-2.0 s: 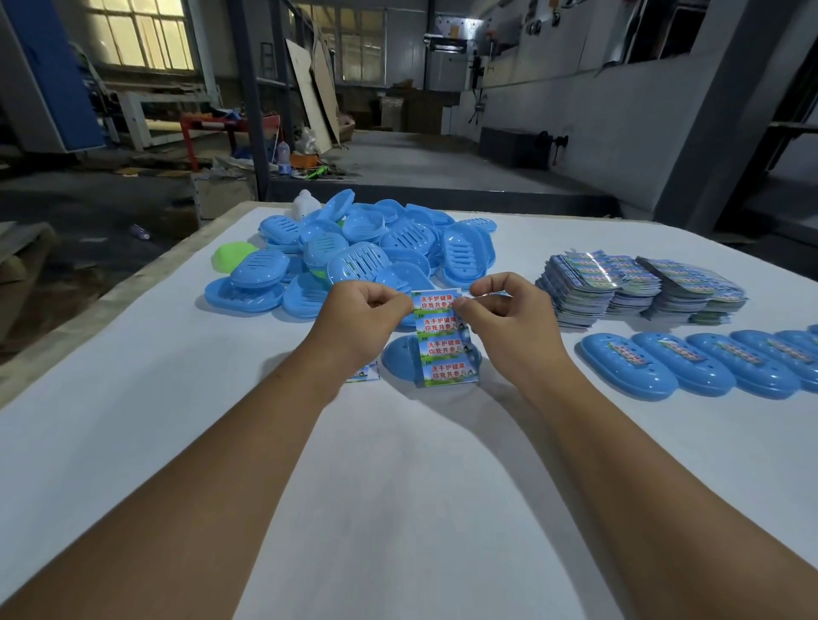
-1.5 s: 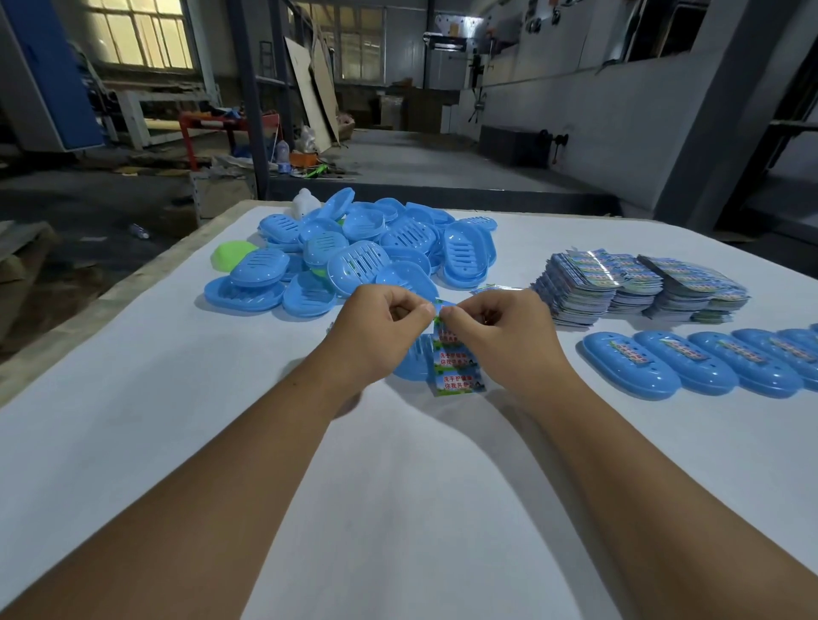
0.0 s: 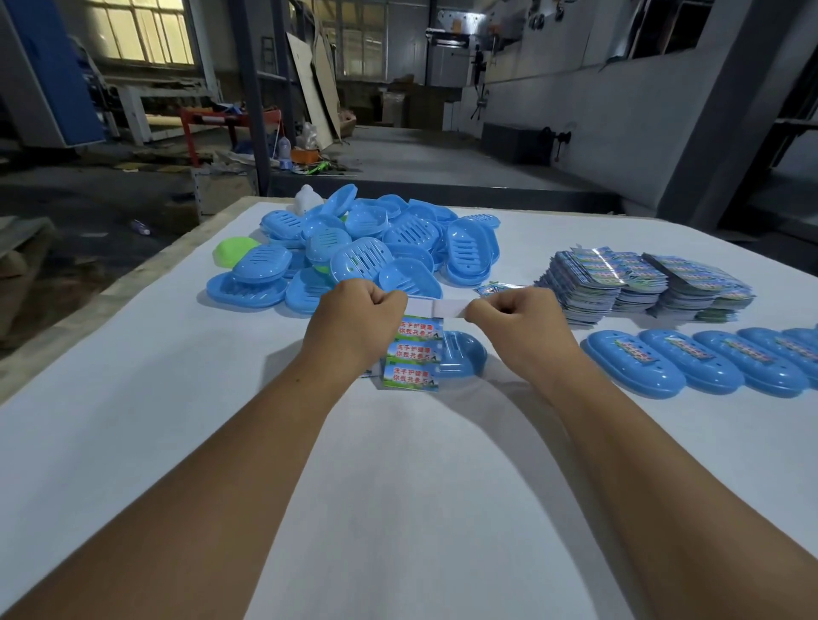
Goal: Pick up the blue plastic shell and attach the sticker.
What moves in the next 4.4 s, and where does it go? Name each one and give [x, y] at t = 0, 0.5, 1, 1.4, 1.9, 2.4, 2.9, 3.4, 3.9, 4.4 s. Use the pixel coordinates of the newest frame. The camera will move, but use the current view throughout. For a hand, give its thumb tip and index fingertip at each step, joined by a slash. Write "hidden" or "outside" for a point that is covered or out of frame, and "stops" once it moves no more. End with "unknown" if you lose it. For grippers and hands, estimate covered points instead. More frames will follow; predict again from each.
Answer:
sticker sheet: [413, 345] [349, 356] [324, 346] stops
small colorful sticker: [454, 308] [460, 314] [450, 303] [451, 305] [440, 305] [446, 308] [439, 328] [439, 342] hidden hidden
small colorful sticker: [417, 329] [353, 348] hidden hidden hidden hidden hidden hidden hidden hidden
small colorful sticker: [413, 352] [348, 364] hidden hidden hidden hidden hidden hidden hidden hidden
left hand: [392, 295]/[375, 322] [333, 317]/[304, 316] [441, 296]/[429, 319] [445, 304]/[447, 319] [437, 295]/[432, 311] [431, 306]/[427, 319] [433, 319]/[411, 343] [428, 337]/[405, 356] [437, 331]/[407, 343] [429, 322]/[404, 325]
right hand: [472, 311]/[495, 332] [470, 312]/[495, 337] [462, 302]/[466, 325] [452, 309]/[463, 330] [445, 313]/[434, 319] [464, 301]/[464, 321] [448, 323]/[476, 346] [442, 334]/[463, 352] [447, 334]/[471, 353] [446, 331]/[460, 320]

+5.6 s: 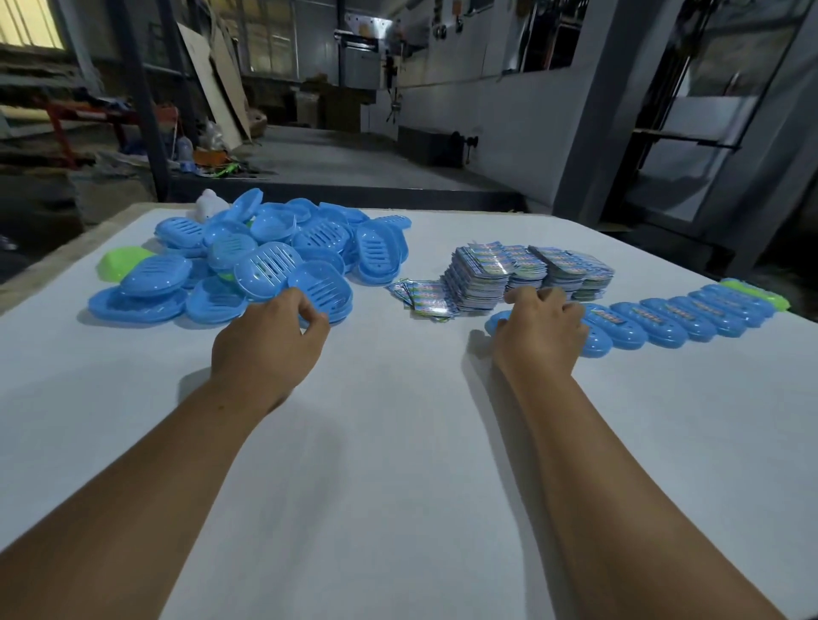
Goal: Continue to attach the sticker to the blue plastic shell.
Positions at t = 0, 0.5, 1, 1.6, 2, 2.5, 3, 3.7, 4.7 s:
sticker sheet: [210, 350] [210, 350] [210, 350] [210, 350] [210, 350] [229, 354] [243, 356] [247, 345] [327, 315]
blue plastic shell: [321, 289] [321, 289] [321, 286] [332, 293] [341, 336] [336, 342] [341, 333] [337, 332] [304, 330]
left hand: [321, 311]/[309, 321] [302, 314]/[295, 314] [296, 313]/[290, 312] [340, 331]/[313, 260] [353, 371]/[333, 319] [337, 332]/[316, 311] [285, 352]/[244, 315] [258, 331]/[231, 328] [321, 305]/[309, 280]
right hand: [512, 319]/[515, 298] [354, 320]/[328, 292] [348, 312]/[338, 307] [379, 290]/[360, 282] [352, 319]/[349, 310] [354, 358]/[351, 324] [360, 343]/[362, 309] [356, 343]/[360, 311] [350, 302]/[353, 280]

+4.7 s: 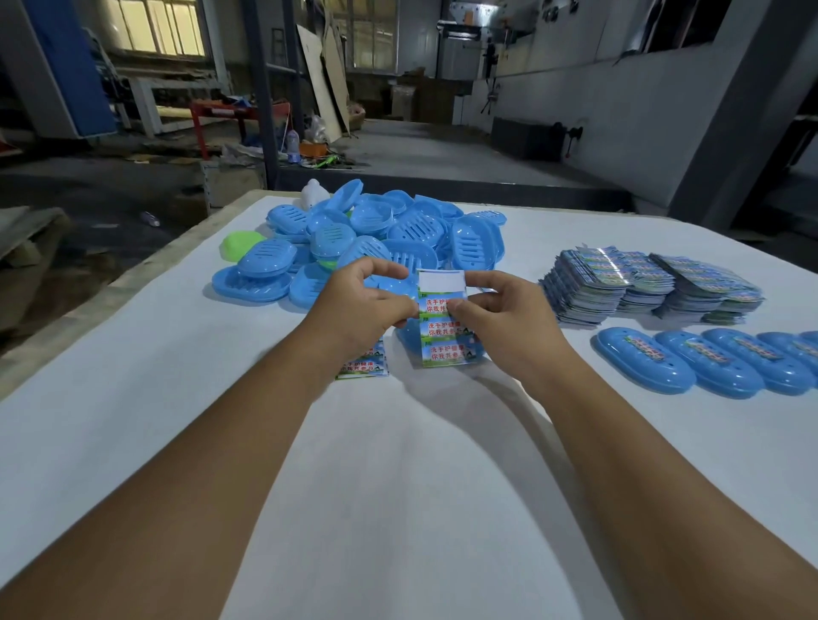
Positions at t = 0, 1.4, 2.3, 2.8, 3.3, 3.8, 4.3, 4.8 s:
sticker sheet: [444, 318] [440, 333] [362, 346] [334, 342] stops
small colorful sticker: [441, 306] [437, 317] [455, 316] [448, 307] [442, 306] [440, 299] [443, 300] [448, 318]
small colorful sticker: [444, 329] hidden [364, 352] hidden hidden hidden hidden hidden
left hand: [419, 301]/[409, 275] [427, 313]/[408, 296] [349, 313]/[335, 313] [377, 302]/[370, 306] [440, 301]/[437, 313] [438, 295]/[433, 302] [428, 290]/[427, 302] [431, 315]/[418, 332]
right hand: [448, 300]/[452, 278] [443, 319]/[454, 340] [466, 314]/[496, 335] [461, 307]/[470, 327] [444, 309]/[459, 328] [443, 296]/[439, 309] [466, 300]/[479, 327] [460, 314]/[487, 339]

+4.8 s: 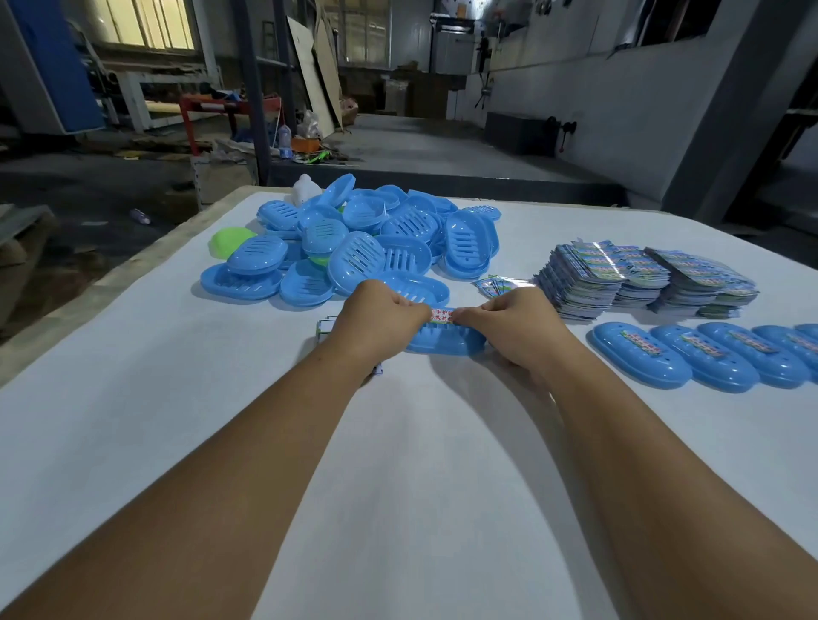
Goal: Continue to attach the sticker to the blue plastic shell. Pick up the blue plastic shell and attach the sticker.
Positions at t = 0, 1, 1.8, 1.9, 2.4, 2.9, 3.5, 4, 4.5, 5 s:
blue plastic shell: [445, 335] [443, 338] [458, 332] [479, 336] [593, 348] [632, 344] [631, 353] stops
blue plastic shell: [415, 289] [415, 289] [415, 289] [415, 289] [415, 289] [415, 289] [410, 296] [424, 283] [438, 327] [429, 335]
small colorful sticker: [441, 316] hidden [460, 324] [478, 329] hidden hidden [634, 343] stops
left hand: [423, 312]/[410, 330] [432, 307]/[413, 317] [414, 297]/[404, 295] [413, 298]/[403, 294] [420, 306]/[406, 297] [417, 308]/[405, 300] [382, 291]/[383, 284] [403, 317]/[414, 279] [439, 354]/[431, 299] [361, 291]/[347, 290]
right hand: [453, 311]/[481, 336] [450, 310]/[479, 331] [433, 338]/[434, 307] [454, 334]/[464, 303] [555, 334]/[586, 320] [603, 331]/[623, 307] [420, 314]/[425, 279] [448, 270]/[444, 293] [459, 289]/[464, 319] [438, 313]/[444, 308]

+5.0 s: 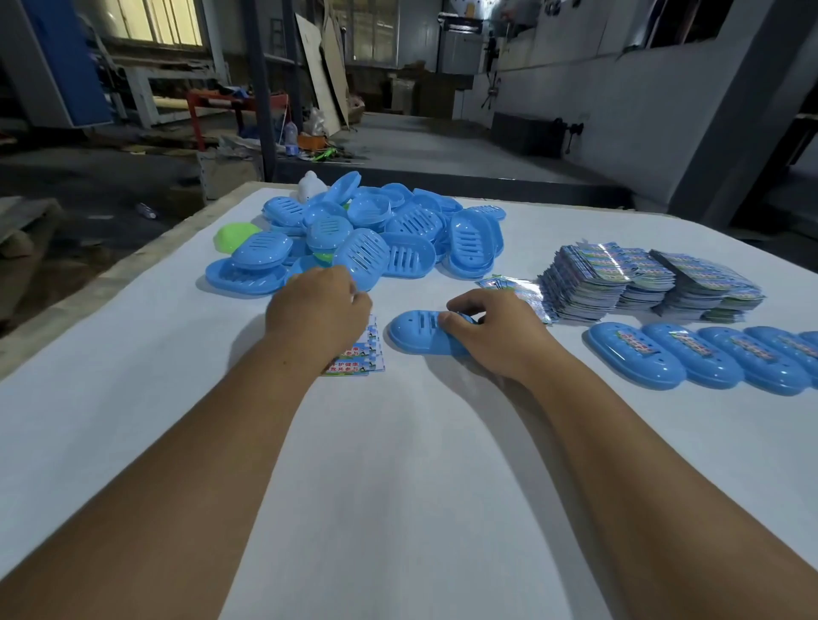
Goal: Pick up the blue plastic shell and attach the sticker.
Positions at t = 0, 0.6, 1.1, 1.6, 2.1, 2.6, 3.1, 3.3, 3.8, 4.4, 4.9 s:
sticker sheet: [358, 349] [350, 346] [390, 302] [425, 281] [427, 287] [426, 295] [428, 293] [429, 289] [395, 292] [351, 340] [373, 364]
small colorful sticker: hidden [349, 351] [391, 312] [424, 290] [427, 296] [425, 305] [426, 304] [434, 301] [446, 296] [445, 299] [442, 292]
left hand: [365, 288]/[351, 287] [360, 328]/[332, 279] [392, 264]/[370, 241] [402, 289]/[395, 260] [410, 296]/[401, 260] [418, 305]/[413, 276] [417, 300]/[408, 275] [404, 298]/[397, 276] [366, 293]/[371, 296] [326, 318]/[314, 319] [425, 288]/[409, 311]
right hand: [442, 312]/[448, 307] [443, 311]/[447, 307] [414, 296]/[421, 272] [443, 283]/[447, 266] [438, 289]/[447, 288] [431, 305]/[428, 322] [432, 300]/[430, 322] [444, 301]/[435, 321] [463, 298]/[455, 316] [462, 301]/[454, 320] [452, 291]/[460, 313]

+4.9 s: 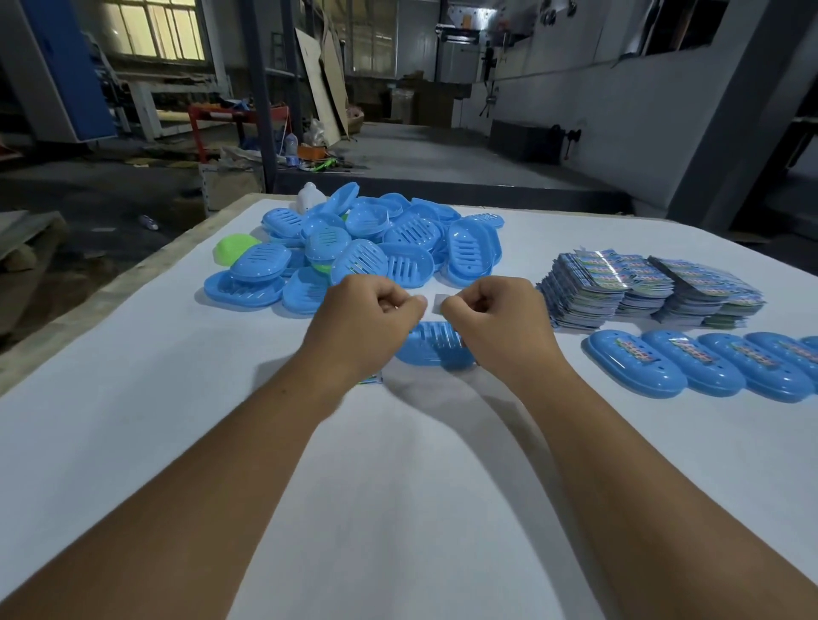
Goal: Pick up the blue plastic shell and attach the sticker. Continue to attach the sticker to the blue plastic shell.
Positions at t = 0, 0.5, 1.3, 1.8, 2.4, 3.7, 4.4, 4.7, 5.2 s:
blue plastic shell: [436, 345] [436, 345] [436, 345] [436, 345] [439, 348] [440, 347] [601, 354] [638, 356] [642, 365]
small colorful sticker: [440, 303] [435, 306] [433, 298] [433, 313] [438, 332] [444, 337] [538, 345] [579, 349] [646, 355]
left hand: [422, 299]/[408, 322] [435, 304]/[434, 314] [423, 297]/[416, 312] [421, 309]/[415, 323] [427, 326]/[410, 349] [392, 288]/[385, 297] [405, 307]/[393, 303] [405, 311]/[395, 308] [367, 298]/[357, 279]
right hand: [450, 302]/[458, 323] [438, 305]/[454, 323] [447, 296]/[453, 323] [446, 304]/[469, 337] [451, 325]/[469, 346] [423, 348]/[417, 313] [564, 341]/[593, 336] [606, 345]/[619, 325] [442, 312]/[437, 298]

